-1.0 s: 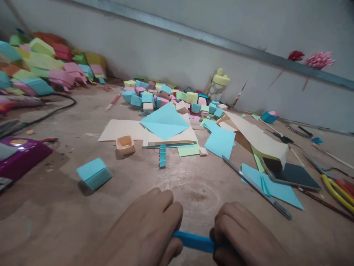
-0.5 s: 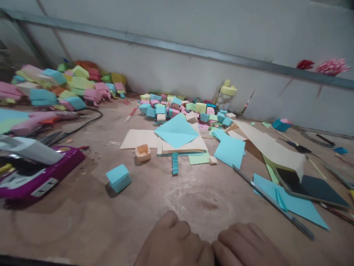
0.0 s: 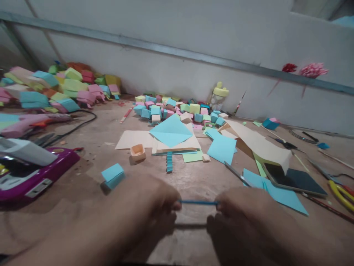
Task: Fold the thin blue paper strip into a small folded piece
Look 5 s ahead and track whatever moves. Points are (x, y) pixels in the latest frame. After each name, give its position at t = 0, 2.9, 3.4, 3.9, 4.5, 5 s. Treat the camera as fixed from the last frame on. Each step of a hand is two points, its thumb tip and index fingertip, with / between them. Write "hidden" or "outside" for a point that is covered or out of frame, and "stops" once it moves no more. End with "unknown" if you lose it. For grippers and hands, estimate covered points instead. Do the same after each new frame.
thin blue paper strip: (198, 202) (189, 135) (193, 139) (195, 142) (195, 141) (207, 168)

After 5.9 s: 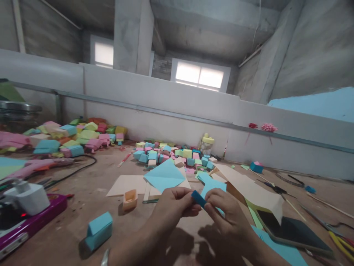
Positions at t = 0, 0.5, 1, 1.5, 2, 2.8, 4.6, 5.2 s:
thin blue paper strip: (199, 199) (202, 202) (203, 195) (205, 191) (205, 191) (207, 192) (210, 197) (205, 189)
left hand: (198, 191)/(199, 196) (202, 196)/(202, 198) (196, 193)/(196, 190) (195, 193)/(196, 188) (193, 191)/(197, 190) (196, 191)/(198, 198) unknown
right hand: (205, 206)/(208, 219) (208, 208)/(215, 221) (211, 199)/(213, 194) (212, 196)/(212, 195) (211, 195)/(214, 197) (213, 195)/(214, 196) (218, 199)/(217, 193) (214, 197)/(211, 186)

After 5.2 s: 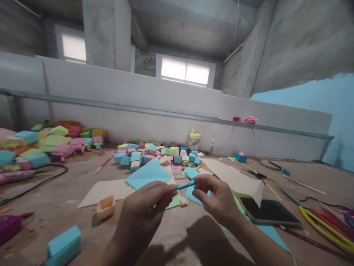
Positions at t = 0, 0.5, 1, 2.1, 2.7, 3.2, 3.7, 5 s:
thin blue paper strip: (186, 185) (187, 190) (187, 193) (182, 212) (184, 211) (183, 211) (182, 211) (185, 217)
left hand: (172, 196)/(177, 193) (179, 193)/(179, 198) unknown
right hand: (196, 192)/(192, 182) (198, 191)/(199, 194) (198, 189)/(194, 192) (186, 210)/(187, 214) (187, 210)/(185, 211) (184, 215)/(183, 217) (182, 215)/(183, 211) (187, 204)/(193, 217)

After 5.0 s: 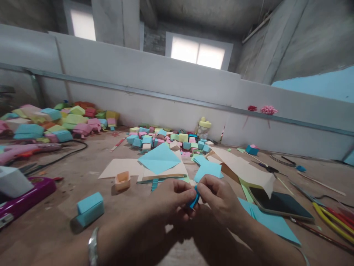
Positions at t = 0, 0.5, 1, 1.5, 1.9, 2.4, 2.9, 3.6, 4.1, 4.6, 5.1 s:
thin blue paper strip: (196, 197) (195, 194) (194, 191) (198, 188) (196, 178) (197, 183) (196, 188) (194, 190) (193, 193) stops
left hand: (196, 193)/(196, 196) (198, 197)/(195, 197) (195, 195)/(195, 202) (199, 193)/(195, 195) (195, 187)/(192, 192) (194, 193)/(196, 187) (192, 196)/(193, 191) unknown
right hand: (198, 186)/(203, 198) (199, 185)/(207, 194) (196, 189)/(200, 197) (197, 184)/(203, 194) (199, 183)/(195, 172) (203, 184)/(195, 179) (205, 184)/(199, 186) (201, 187)/(200, 200) (198, 188)/(196, 199) (198, 189)/(190, 192) (200, 187)/(192, 183)

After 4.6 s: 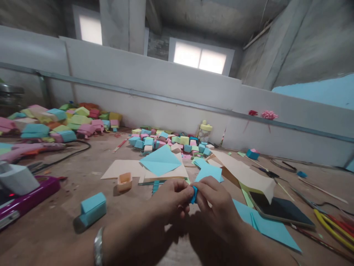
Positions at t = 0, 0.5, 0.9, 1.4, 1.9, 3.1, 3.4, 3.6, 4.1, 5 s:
thin blue paper strip: (194, 194) (193, 195) (195, 197) (198, 194) (197, 192) (195, 199) (198, 202) (199, 203) (192, 207) (193, 194)
left hand: (195, 194)/(194, 197) (194, 193)/(189, 196) (204, 192)/(194, 196) (199, 191)/(197, 190) (197, 190)/(198, 193) (198, 194)/(195, 194) (200, 195)/(194, 193) (200, 197)/(195, 194) (195, 198)/(192, 186) (193, 203)/(194, 192)
right hand: (199, 191)/(191, 194) (201, 190)/(193, 186) (203, 190)/(198, 192) (205, 187)/(198, 189) (201, 193)/(201, 200) (196, 197)/(199, 194) (198, 196)/(201, 193) (199, 197)/(201, 195) (196, 197)/(194, 190) (195, 193)/(194, 193)

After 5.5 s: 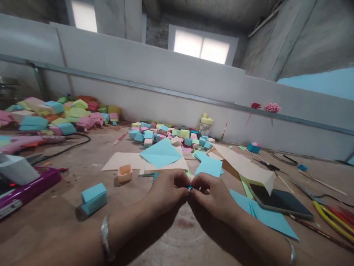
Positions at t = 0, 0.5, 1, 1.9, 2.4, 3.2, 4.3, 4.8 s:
thin blue paper strip: (190, 189) (190, 189) (191, 189) (191, 189) (187, 186) (188, 189) (190, 180) (193, 187)
left hand: (192, 188)/(190, 188) (193, 188)/(189, 188) (192, 189)/(188, 186) (193, 189)/(191, 185) (189, 188)/(188, 177) (190, 187)/(188, 180) (190, 184)/(190, 174) (191, 192)/(192, 180)
right hand: (195, 192)/(191, 191) (196, 193)/(190, 191) (196, 194)/(195, 187) (192, 191)/(190, 188) (193, 185)/(185, 184) (196, 188)/(190, 187) (195, 184)/(193, 173) (199, 180)/(194, 179)

